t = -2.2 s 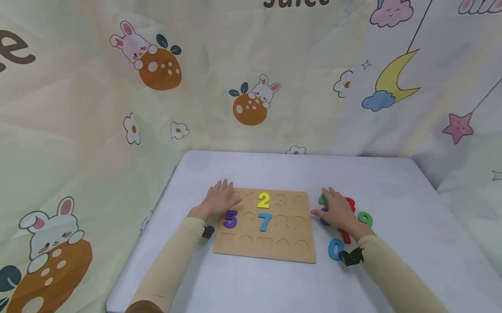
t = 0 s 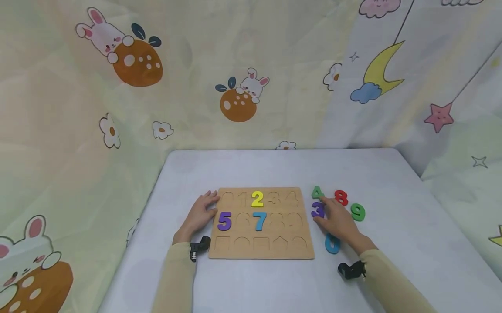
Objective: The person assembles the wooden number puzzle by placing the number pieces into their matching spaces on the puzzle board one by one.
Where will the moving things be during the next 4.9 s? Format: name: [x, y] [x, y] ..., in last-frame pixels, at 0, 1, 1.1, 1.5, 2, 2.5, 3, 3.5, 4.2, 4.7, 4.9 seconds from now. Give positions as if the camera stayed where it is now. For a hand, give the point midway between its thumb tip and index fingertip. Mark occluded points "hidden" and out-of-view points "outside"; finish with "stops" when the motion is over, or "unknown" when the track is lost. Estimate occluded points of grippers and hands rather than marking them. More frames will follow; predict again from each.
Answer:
purple wooden number 3: [318, 210] [299, 205] [297, 205] [289, 203] [283, 201] [278, 200] stops
right hand: [320, 209] [299, 203] [298, 203] [290, 201] [284, 199] [278, 198] stops

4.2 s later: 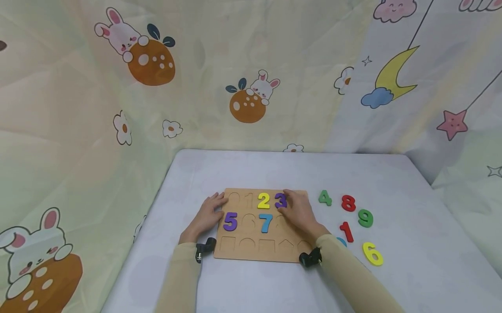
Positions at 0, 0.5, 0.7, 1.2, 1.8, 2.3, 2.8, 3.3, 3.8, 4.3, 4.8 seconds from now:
right hand: [283, 200] [283, 200] [283, 200] [288, 201] [313, 199] [333, 198] [334, 199] [333, 199] [330, 197] [330, 198] [324, 198]

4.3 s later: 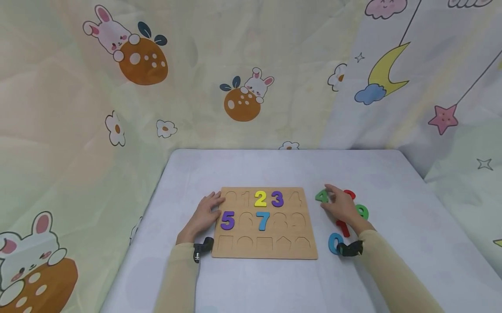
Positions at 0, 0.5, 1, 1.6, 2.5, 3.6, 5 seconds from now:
green wooden number 4: [322, 197] [316, 196] [308, 198] [301, 199] [297, 198] stops
right hand: [326, 195] [320, 195] [310, 196] [304, 197] [301, 197] [300, 197] [312, 199]

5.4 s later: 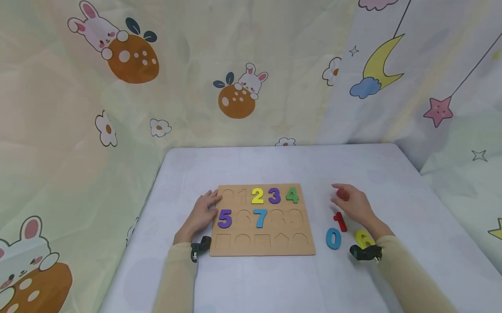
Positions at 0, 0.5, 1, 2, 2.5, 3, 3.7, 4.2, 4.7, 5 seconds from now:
red wooden number 8: [343, 194] [343, 194] [343, 191] [325, 195] [312, 199] [299, 206] [287, 216] [282, 218] [279, 218] [278, 218]
right hand: [336, 193] [352, 194] [350, 192] [330, 194] [316, 199] [303, 205] [290, 215] [285, 217] stops

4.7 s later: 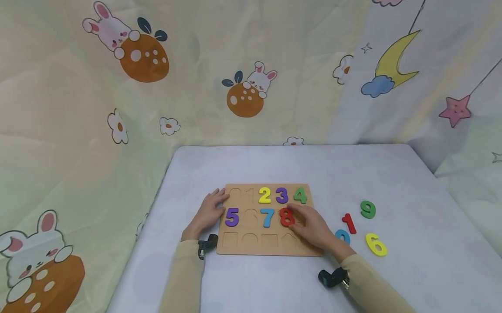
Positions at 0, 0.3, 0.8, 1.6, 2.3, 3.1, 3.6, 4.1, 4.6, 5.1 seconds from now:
green wooden number 9: [368, 209] [368, 209] [368, 209] [368, 209] [368, 209] [369, 209] [369, 210] [367, 210] [353, 208] [336, 210]
right hand: [289, 217] [289, 217] [288, 217] [305, 211] [338, 202] [372, 210] [373, 211] [371, 210] [357, 207] [340, 209]

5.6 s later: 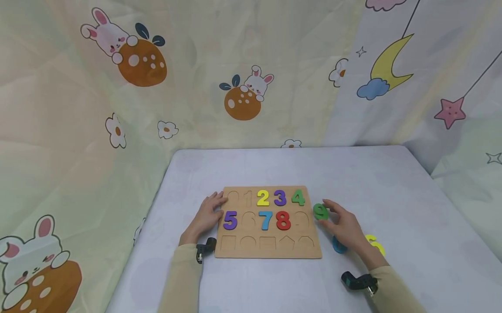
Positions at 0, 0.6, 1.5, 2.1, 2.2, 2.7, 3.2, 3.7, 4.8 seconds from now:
green wooden number 9: [321, 212] [307, 216] [303, 219] stops
right hand: [324, 212] [310, 216] [306, 218] stops

